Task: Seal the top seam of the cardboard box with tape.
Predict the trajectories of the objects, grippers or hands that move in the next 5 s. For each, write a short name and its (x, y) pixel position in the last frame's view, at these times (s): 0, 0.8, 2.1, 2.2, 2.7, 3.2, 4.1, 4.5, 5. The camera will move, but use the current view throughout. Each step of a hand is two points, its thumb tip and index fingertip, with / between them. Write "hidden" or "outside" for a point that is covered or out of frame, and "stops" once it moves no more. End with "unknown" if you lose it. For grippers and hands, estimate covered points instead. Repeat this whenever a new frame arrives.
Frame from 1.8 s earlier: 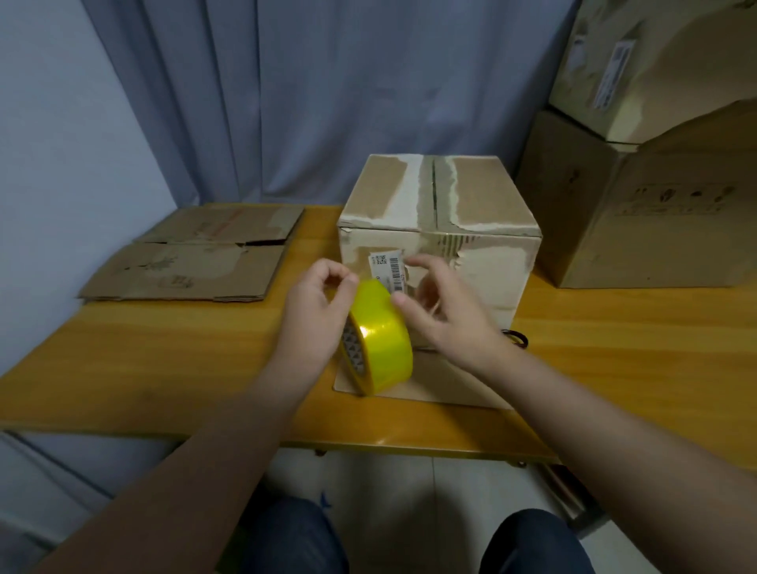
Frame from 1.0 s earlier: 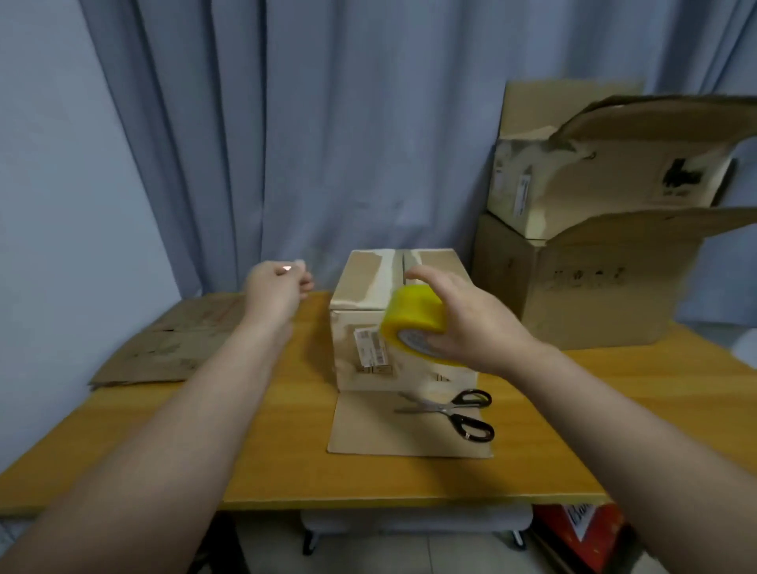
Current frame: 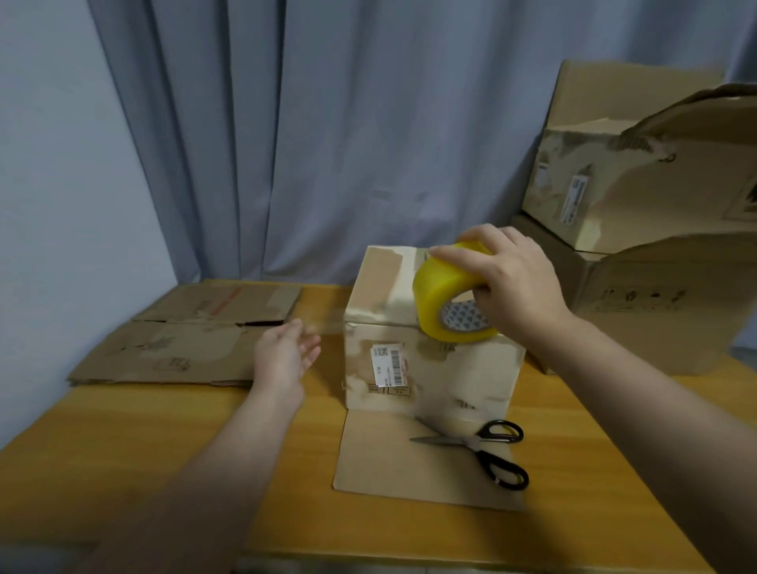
yellow tape roll: (458, 296) (458, 303) (456, 303) (456, 302) (463, 301) (477, 293) (514, 304) (558, 308) (593, 350)
left hand: (297, 321)/(302, 320) (313, 337)/(322, 341) (350, 338)/(357, 292) (353, 338)/(366, 296) (370, 330)/(373, 306) (378, 335)/(373, 293) (450, 371)/(431, 300) stops
right hand: (483, 276)/(439, 244) (471, 273)/(439, 252) (464, 274)/(423, 242) (467, 269)/(422, 240) (473, 267)/(428, 236) (501, 268)/(460, 231) (532, 294)/(490, 251) (556, 281)/(508, 249) (582, 330)/(521, 299)

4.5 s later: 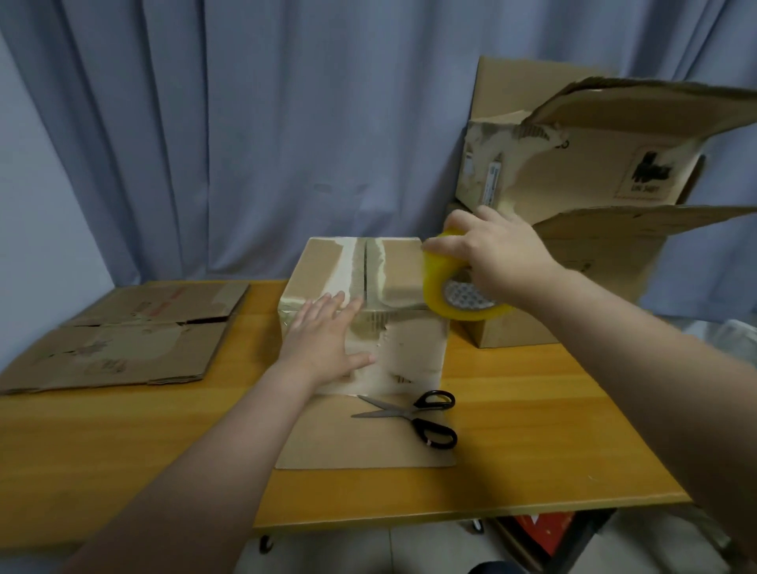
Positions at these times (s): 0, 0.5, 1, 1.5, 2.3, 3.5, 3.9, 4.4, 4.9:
yellow tape roll: (465, 281) (503, 318) (493, 347) (480, 356) (414, 393) (274, 396) (270, 392) (271, 416) (280, 406)
small cardboard box with torn white patches: (365, 315) (365, 315) (365, 315) (365, 315) (345, 314) (321, 309) (326, 301) stops
left hand: (379, 350)/(363, 286) (376, 349)/(362, 287) (445, 342)/(436, 287) (299, 325)/(261, 310) (254, 322)/(258, 337) (232, 336)/(241, 354) (286, 346)/(229, 320) (268, 361)/(255, 355) (219, 366)/(201, 368)
right hand: (462, 256)/(420, 230) (493, 301)/(440, 276) (490, 317)/(444, 289) (475, 325)/(436, 289) (396, 363)/(366, 311) (247, 355)/(270, 338) (262, 329)/(253, 307) (257, 320)/(249, 299) (261, 330)/(248, 297)

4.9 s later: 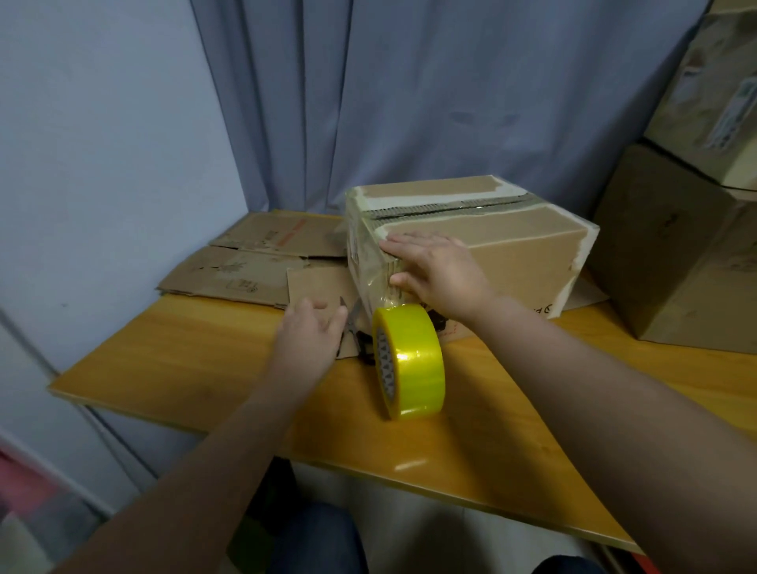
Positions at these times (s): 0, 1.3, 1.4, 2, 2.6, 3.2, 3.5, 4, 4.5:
yellow tape roll: (408, 361) (408, 361) (408, 361) (411, 364) (409, 374) (399, 379) (396, 378) (399, 381) (475, 387)
black-handled scissors: (361, 336) (368, 214) (387, 221) (410, 232) (410, 236) (450, 308) (439, 302) (442, 320) (574, 367)
left hand: (345, 304)/(325, 302) (367, 207)/(362, 215) (381, 211)/(385, 220) (412, 298)/(379, 302) (410, 297)/(400, 309) (384, 305)/(387, 315) (380, 306)/(385, 314) (383, 312)/(386, 323) (469, 308)/(482, 319)
right hand: (389, 274)/(379, 235) (395, 213)/(367, 229) (392, 218)/(359, 237) (415, 259)/(416, 221) (392, 275)/(407, 232) (441, 327)/(449, 327) (428, 320)/(439, 319) (431, 342)/(446, 333) (565, 392)/(589, 381)

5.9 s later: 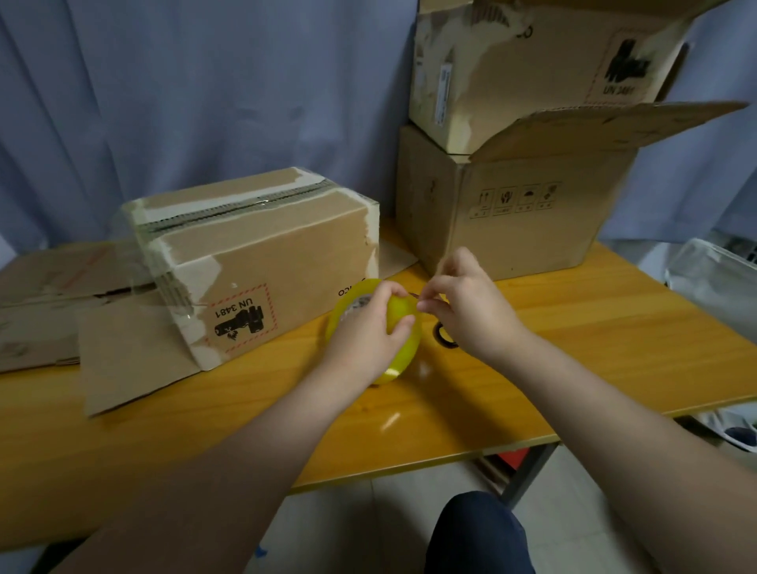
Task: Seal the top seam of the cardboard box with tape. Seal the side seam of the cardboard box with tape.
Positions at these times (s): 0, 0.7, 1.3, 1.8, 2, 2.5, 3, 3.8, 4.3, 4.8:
small cardboard box with torn white patches: (258, 263) (258, 263) (232, 255) (238, 275) (253, 276) (250, 279) (250, 279) (268, 281) (259, 277) (259, 277)
left hand: (411, 310)/(403, 290) (290, 305)/(304, 288) (168, 294)/(179, 254) (287, 313)/(284, 266) (308, 301)/(301, 257) (303, 298)/(297, 256) (305, 300)/(299, 261) (170, 305)/(178, 260) (164, 232)/(206, 242) (187, 268)/(181, 278)
right hand: (419, 302)/(423, 298) (333, 284)/(329, 254) (198, 245)/(185, 237) (332, 238)/(316, 225) (352, 300)/(347, 270) (349, 304)/(347, 265) (328, 281)/(321, 250) (355, 261)/(344, 243) (195, 229)/(208, 245) (189, 274)/(211, 240)

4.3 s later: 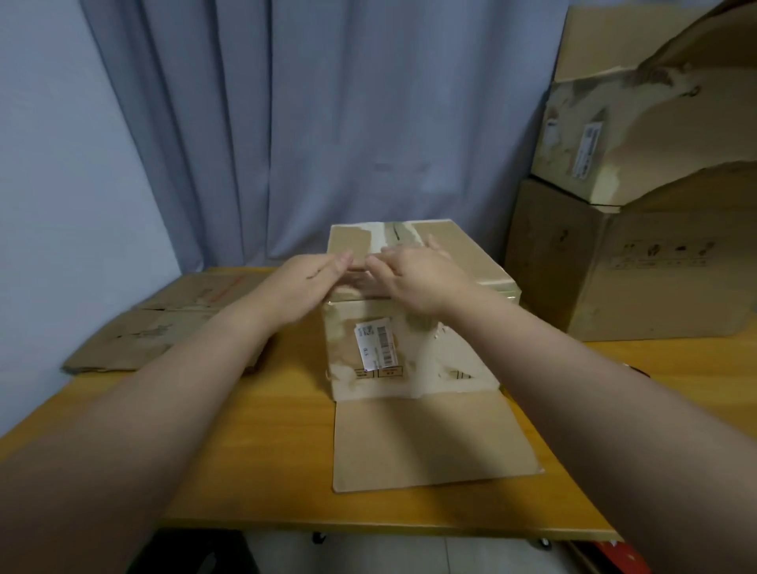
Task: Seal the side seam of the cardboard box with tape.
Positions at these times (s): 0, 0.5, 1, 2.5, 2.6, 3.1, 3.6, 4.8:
small cardboard box with torn white patches: (416, 307) (416, 307) (416, 307) (416, 307) (416, 307) (417, 301) (343, 304) (292, 345)
left hand: (354, 254)/(373, 267) (353, 289)/(344, 297) (339, 294)/(347, 283) (470, 293)/(447, 279) (439, 299)/(418, 285) (353, 288)/(344, 260) (359, 282)/(354, 230) (218, 294)/(183, 268)
right hand: (370, 255)/(368, 271) (354, 294)/(365, 268) (369, 283)/(382, 281) (499, 271)/(480, 260) (499, 269)/(478, 260) (494, 270)/(497, 276) (445, 239)/(449, 246) (335, 357)/(358, 319)

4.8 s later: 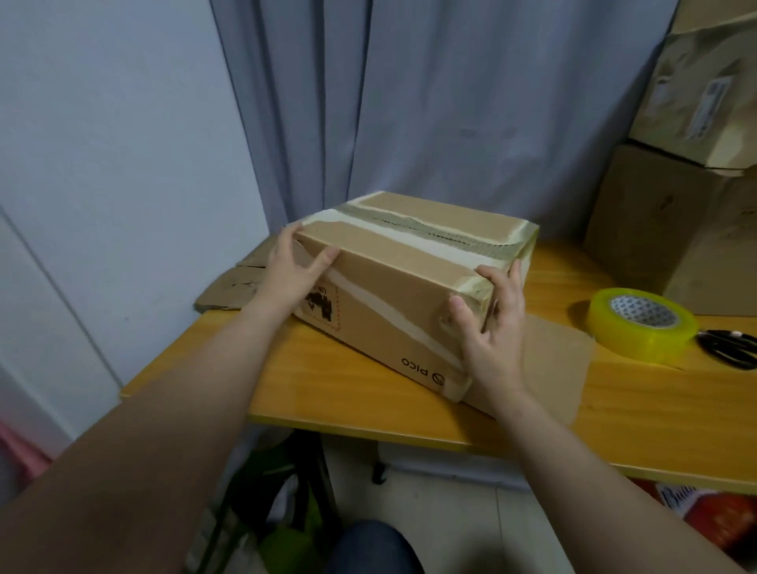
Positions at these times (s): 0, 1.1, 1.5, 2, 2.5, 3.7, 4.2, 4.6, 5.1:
yellow tape roll: (641, 323) (641, 323) (641, 323) (714, 228) (719, 218) (593, 203) (548, 202) (530, 204) (534, 202)
small cardboard box with torn white patches: (408, 288) (411, 263) (461, 269) (511, 269) stops
left hand: (340, 242)/(305, 221) (408, 284)/(398, 233) (471, 292)/(463, 256) (541, 270)/(527, 240) (632, 202)/(625, 237) (425, 213)/(431, 223) (402, 242)/(403, 249) (396, 253)/(397, 258) (389, 236)/(387, 241)
right hand: (452, 298)/(468, 268) (463, 246)/(460, 227) (576, 290)/(597, 287) (711, 215)/(706, 224) (684, 194)/(655, 202) (606, 178)/(552, 167) (513, 184)/(500, 204) (491, 195)/(489, 211) (497, 190)/(485, 206)

